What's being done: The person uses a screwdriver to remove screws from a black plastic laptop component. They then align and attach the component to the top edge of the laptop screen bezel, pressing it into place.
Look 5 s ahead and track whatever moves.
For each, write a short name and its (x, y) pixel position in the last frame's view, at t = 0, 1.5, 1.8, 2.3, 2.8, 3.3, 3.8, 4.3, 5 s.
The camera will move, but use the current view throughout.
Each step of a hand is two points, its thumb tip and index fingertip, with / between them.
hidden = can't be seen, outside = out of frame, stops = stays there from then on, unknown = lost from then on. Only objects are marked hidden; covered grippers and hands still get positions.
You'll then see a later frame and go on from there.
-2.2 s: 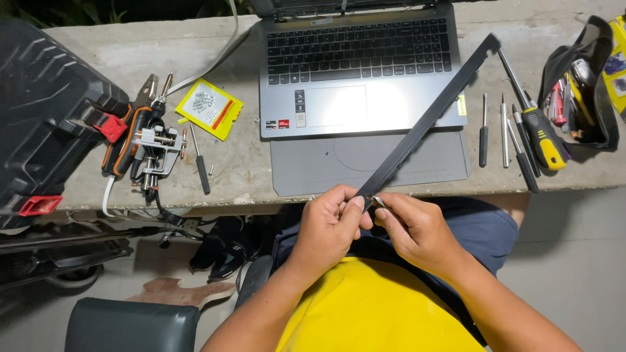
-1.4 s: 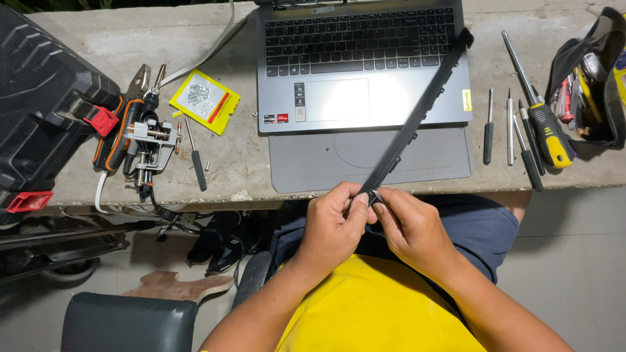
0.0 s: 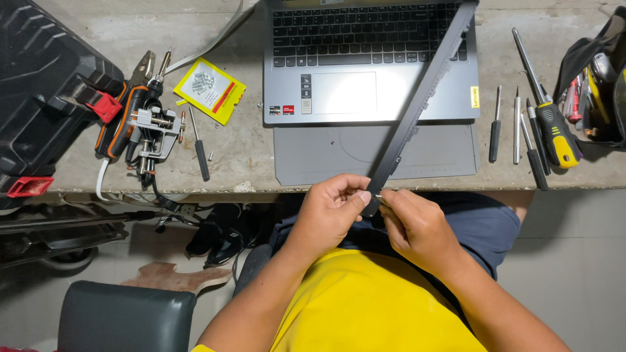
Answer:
long black plastic hinge cover strip: (421, 100) (418, 98) (417, 99) (413, 107) (427, 103) (423, 103) (427, 106) (429, 111) (428, 112)
small metal nippers: (379, 198) (383, 199) (383, 199) (381, 200) (381, 205) (383, 204) (394, 215) (390, 209) (390, 216)
left hand: (366, 196)/(372, 186) (370, 196)/(373, 185) (369, 196)/(373, 186) (366, 198)/(371, 186) (370, 203)/(377, 192) (373, 201)/(378, 192) (378, 207)/(383, 200) (376, 207)/(384, 196) (380, 211)/(385, 203)
right hand: (387, 203)/(374, 200) (385, 203)/(373, 197) (383, 203)/(372, 197) (387, 204)/(374, 198) (386, 210)/(373, 204) (390, 209)/(377, 202) (388, 218)/(377, 218) (392, 212)/(380, 209) (391, 219)/(379, 219)

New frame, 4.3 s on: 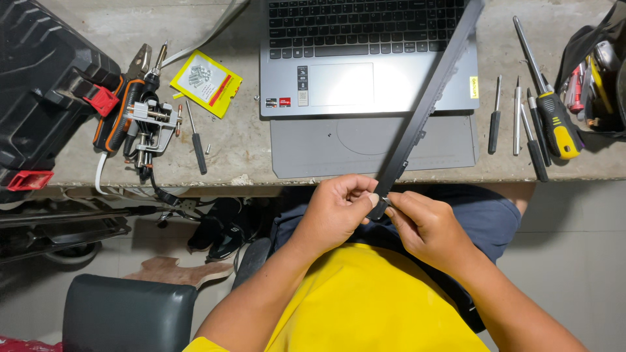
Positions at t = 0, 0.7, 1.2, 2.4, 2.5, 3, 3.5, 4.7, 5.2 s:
long black plastic hinge cover strip: (427, 103) (427, 104) (447, 110) (468, 130) (486, 113) (493, 93) (530, 78) (521, 81) (489, 91)
small metal nippers: (388, 202) (388, 209) (393, 214) (406, 221) (411, 222) (445, 194) (528, 170) (542, 155) (529, 144)
left hand: (374, 200)/(382, 189) (378, 205)/(383, 196) (382, 209)/(385, 202) (390, 213)/(396, 204) (391, 212)/(398, 202) (413, 191)/(417, 180) (430, 179)/(440, 162) (417, 168)/(430, 154) (396, 163)/(412, 148)
right hand: (390, 205)/(378, 203) (389, 212)/(377, 213) (391, 215)/(382, 221) (390, 220)/(396, 234) (391, 226)/(403, 245) (446, 200)/(434, 215) (519, 165)/(513, 158) (538, 154)/(538, 124) (526, 155)/(540, 132)

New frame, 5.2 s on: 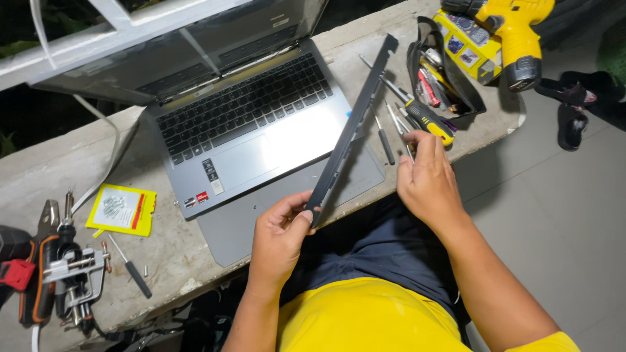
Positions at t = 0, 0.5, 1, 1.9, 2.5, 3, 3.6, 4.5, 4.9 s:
long black plastic hinge cover strip: (351, 128) (329, 139) (357, 111) (363, 112) (352, 131) (353, 123) (353, 126) (352, 136) (331, 136)
small metal nippers: (409, 150) (377, 123) (382, 131) stops
silver craft knife: (395, 121) (395, 121) (406, 128) hidden hidden (378, 213) (366, 216) hidden hidden
left hand: (309, 213)/(318, 194) (309, 223)/(308, 197) (323, 220)/(322, 202) (352, 222)/(351, 209) (343, 228)/(338, 208) (346, 220)/(344, 203) (350, 220)/(348, 206) (351, 222)/(350, 209) (354, 217)/(352, 205)
right hand: (408, 160)/(409, 139) (371, 145)/(375, 131) (422, 142)/(417, 136) (398, 116)/(405, 109) (398, 110)/(402, 103) (377, 215)/(365, 207) (367, 218)/(363, 209) (357, 220)/(357, 217) (355, 211)/(362, 213)

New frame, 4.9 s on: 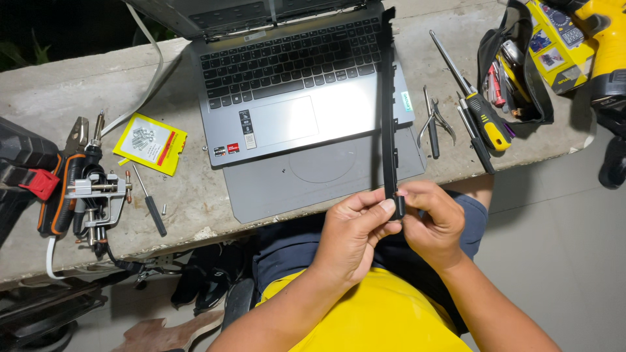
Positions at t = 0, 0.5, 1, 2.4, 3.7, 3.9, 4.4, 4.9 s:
long black plastic hinge cover strip: (388, 113) (391, 124) (433, 131) (371, 212) (273, 195) (234, 196) (207, 197) (232, 243)
left hand: (392, 204)/(391, 192) (405, 199)/(404, 198) (436, 208)/(434, 208) (443, 250)/(435, 260) (371, 187)/(370, 195) (344, 176)/(348, 183) (334, 175)/(335, 177) (336, 174)/(332, 183)
right hand: (395, 199)/(401, 203) (415, 205)/(417, 204) (445, 214)/(449, 221) (473, 276)/(473, 272) (363, 195)/(374, 180) (380, 173)/(381, 174) (360, 176)/(354, 177) (354, 173)/(346, 175)

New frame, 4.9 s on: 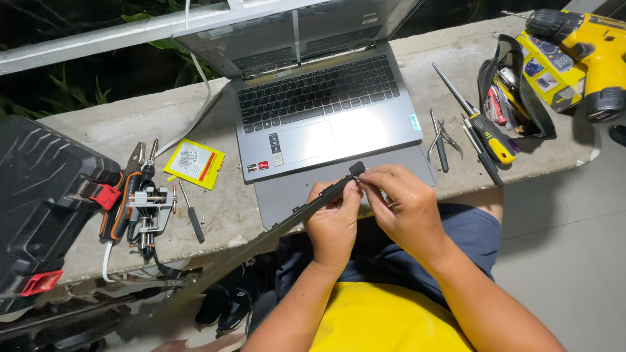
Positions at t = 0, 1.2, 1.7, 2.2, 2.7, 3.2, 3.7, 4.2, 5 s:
long black plastic hinge cover strip: (262, 242) (236, 169) (234, 184) (236, 173) (234, 169) (233, 178) (238, 207) (241, 237) (234, 206)
silver craft knife: hidden (380, 176) (384, 212) (386, 207) (383, 211) (381, 214) (377, 221) stops
left hand: (351, 182)/(348, 190) (348, 203)/(350, 206) (338, 196)/(340, 194) (336, 198)/(338, 199) (337, 199)/(337, 207) (338, 200)/(337, 206) (341, 197)/(340, 211) (338, 200)/(341, 206) (331, 202)/(335, 203)
right hand: (367, 178)/(359, 179) (390, 179)/(377, 178) (378, 210)/(369, 175) (354, 197)/(351, 191) (352, 199)/(353, 196) (351, 199)/(355, 200) (351, 198)/(358, 205) (352, 200)/(359, 206) (348, 202)/(354, 200)

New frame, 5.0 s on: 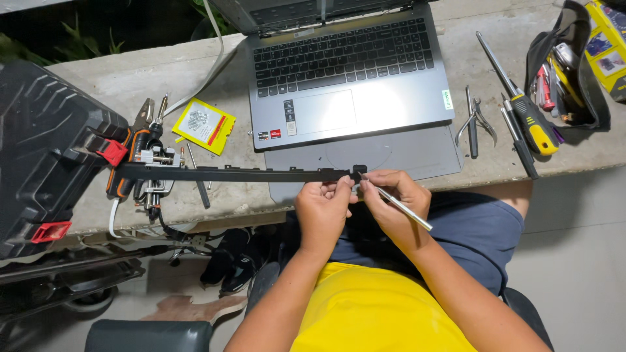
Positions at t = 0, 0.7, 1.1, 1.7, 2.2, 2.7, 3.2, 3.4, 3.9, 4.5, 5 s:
long black plastic hinge cover strip: (243, 175) (239, 193) (256, 247) (262, 253) (260, 249) (270, 256) (260, 193) (245, 193) (308, 95) (347, 75) (386, 76)
silver craft knife: (400, 206) (396, 204) (394, 201) (393, 205) (401, 199) (404, 196) (418, 183) (441, 181) (459, 167) (460, 151) (450, 130)
left hand: (346, 180)/(350, 181) (347, 181)/(351, 182) (344, 180)/(347, 187) (346, 181)/(349, 185) (349, 179)/(351, 184) (349, 180)/(351, 184) (354, 178)/(352, 181) (348, 177)/(343, 180) (393, 172)/(394, 152) (395, 184)/(399, 164) (393, 187)/(405, 171)
right hand: (366, 181)/(373, 180) (362, 178)/(370, 180) (362, 177)/(368, 181) (362, 179)/(367, 184) (366, 177)/(375, 182) (365, 177)/(372, 184) (382, 169)/(389, 175) (404, 158)/(411, 154) (468, 159)/(452, 133) (477, 146)/(463, 122) (438, 156)/(429, 148)

